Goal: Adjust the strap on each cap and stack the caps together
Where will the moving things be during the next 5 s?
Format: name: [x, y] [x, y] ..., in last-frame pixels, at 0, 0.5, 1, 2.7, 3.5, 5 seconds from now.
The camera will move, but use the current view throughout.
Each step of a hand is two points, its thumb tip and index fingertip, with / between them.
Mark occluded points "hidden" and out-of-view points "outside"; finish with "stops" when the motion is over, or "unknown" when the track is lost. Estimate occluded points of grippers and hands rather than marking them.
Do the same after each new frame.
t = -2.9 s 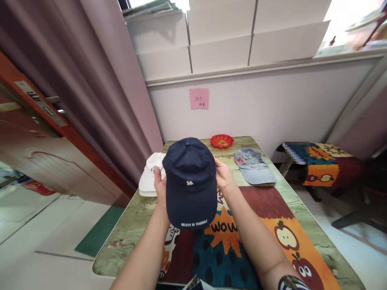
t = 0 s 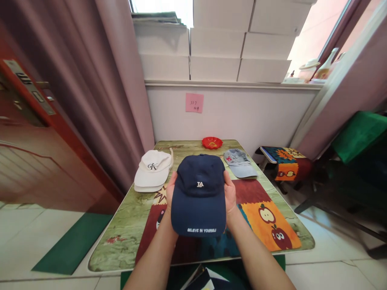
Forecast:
navy blue baseball cap: [200, 193] [199, 171] [210, 152] [238, 159] [237, 156] [237, 156]
white CK logo cap: [153, 168] [153, 168] [153, 168] [153, 168] hidden [201, 169]
left hand: [178, 171]/[192, 164] [180, 158]/[193, 151] [192, 157]/[203, 160] [207, 186]/[209, 187] unknown
right hand: [223, 172]/[210, 171] [224, 163]/[207, 163] [226, 157]/[224, 155] [251, 169]/[254, 174] [229, 173]/[230, 178] [216, 145]/[200, 144]

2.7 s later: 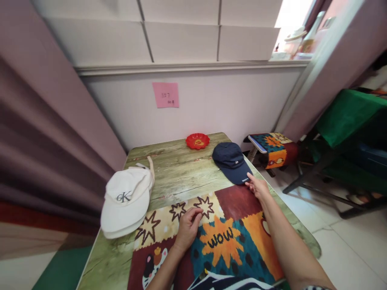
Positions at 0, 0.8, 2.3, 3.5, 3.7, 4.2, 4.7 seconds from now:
white CK logo cap: [126, 199] hidden [191, 195] [186, 193] [185, 191] [190, 194] [186, 199]
right hand: [247, 174]/[250, 178] [226, 191]/[227, 193] [206, 164]/[184, 165] [206, 164]/[189, 169] [204, 166]/[197, 165] [207, 176]/[203, 177] [192, 215]/[191, 207]

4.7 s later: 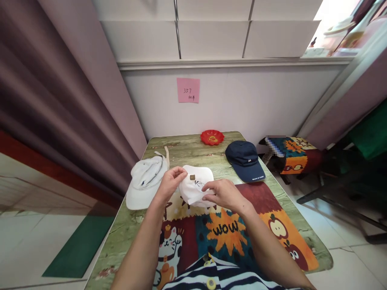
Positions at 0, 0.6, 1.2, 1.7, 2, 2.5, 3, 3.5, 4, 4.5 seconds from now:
white CK logo cap: [197, 186] [196, 188] [195, 192] [196, 189] [199, 174] [201, 173] stops
left hand: [189, 174]/[186, 176] [184, 182]/[179, 183] [190, 191]/[184, 191] [189, 181]/[187, 182] [190, 170]/[190, 168] [190, 169]/[184, 169] [189, 173]/[187, 172] [187, 171]/[187, 170] stops
right hand: [202, 199]/[202, 193] [203, 175]/[205, 175] [191, 182]/[193, 184] [193, 176]/[193, 179] [197, 164]/[196, 166] [204, 162]/[204, 167] [200, 168]/[199, 171] [198, 170]/[197, 172] stops

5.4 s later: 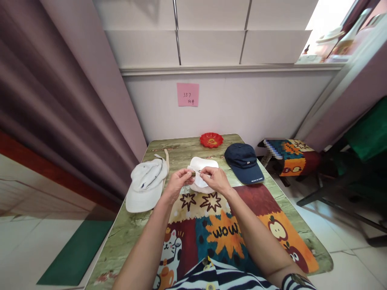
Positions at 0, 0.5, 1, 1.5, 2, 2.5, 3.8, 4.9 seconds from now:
right hand: [202, 175]/[201, 176] [212, 167]/[207, 173] [212, 169]/[210, 172] [206, 175]/[206, 178] [205, 175]/[204, 178] [205, 175]/[203, 178] [212, 173]/[210, 175] [222, 180]/[218, 176]

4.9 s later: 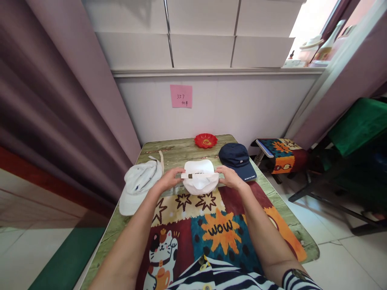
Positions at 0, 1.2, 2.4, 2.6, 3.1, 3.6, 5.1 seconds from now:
white CK logo cap: [200, 177] [190, 179] [195, 176] [186, 170] [206, 148] [236, 152] [236, 157]
left hand: [187, 181]/[188, 177] [172, 170]/[192, 165] [175, 172]/[190, 165] [166, 170]/[177, 161] [188, 184]/[196, 186] [196, 196]/[199, 196] [197, 198]/[199, 198]
right hand: [216, 179]/[212, 176] [211, 167]/[199, 165] [215, 165]/[197, 165] [215, 170]/[198, 171] [221, 157]/[221, 152] [247, 162]/[247, 159] [233, 167]/[249, 160]

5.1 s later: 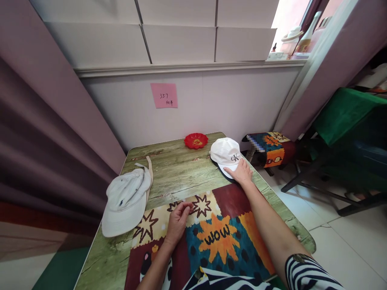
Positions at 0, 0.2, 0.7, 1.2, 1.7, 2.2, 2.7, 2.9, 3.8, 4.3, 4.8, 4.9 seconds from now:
off-white Polo logo cap: [126, 201] [126, 201] [126, 201] [130, 201] [120, 195] [165, 201] [179, 211] [183, 207] [181, 175] [183, 195] [179, 191] [179, 192]
left hand: [190, 207]/[192, 205] [190, 207]/[193, 206] [148, 197]/[148, 194] [125, 192]/[124, 193] [104, 179]/[102, 182] [141, 186]/[141, 186] [141, 193]/[164, 179] [147, 189]/[162, 175] [158, 169]/[162, 167] [173, 190]/[173, 190] [168, 182]/[170, 178] [168, 182]/[171, 179]
right hand: [226, 167]/[241, 158] [225, 168]/[241, 159] [226, 176]/[237, 164] [202, 188]/[204, 177] [172, 196]/[173, 191] [180, 169]/[163, 173] [196, 168]/[177, 170] [202, 165]/[184, 167] [200, 159]/[196, 158] [189, 186]/[193, 188] [184, 168]/[184, 170] [180, 168]/[184, 172]

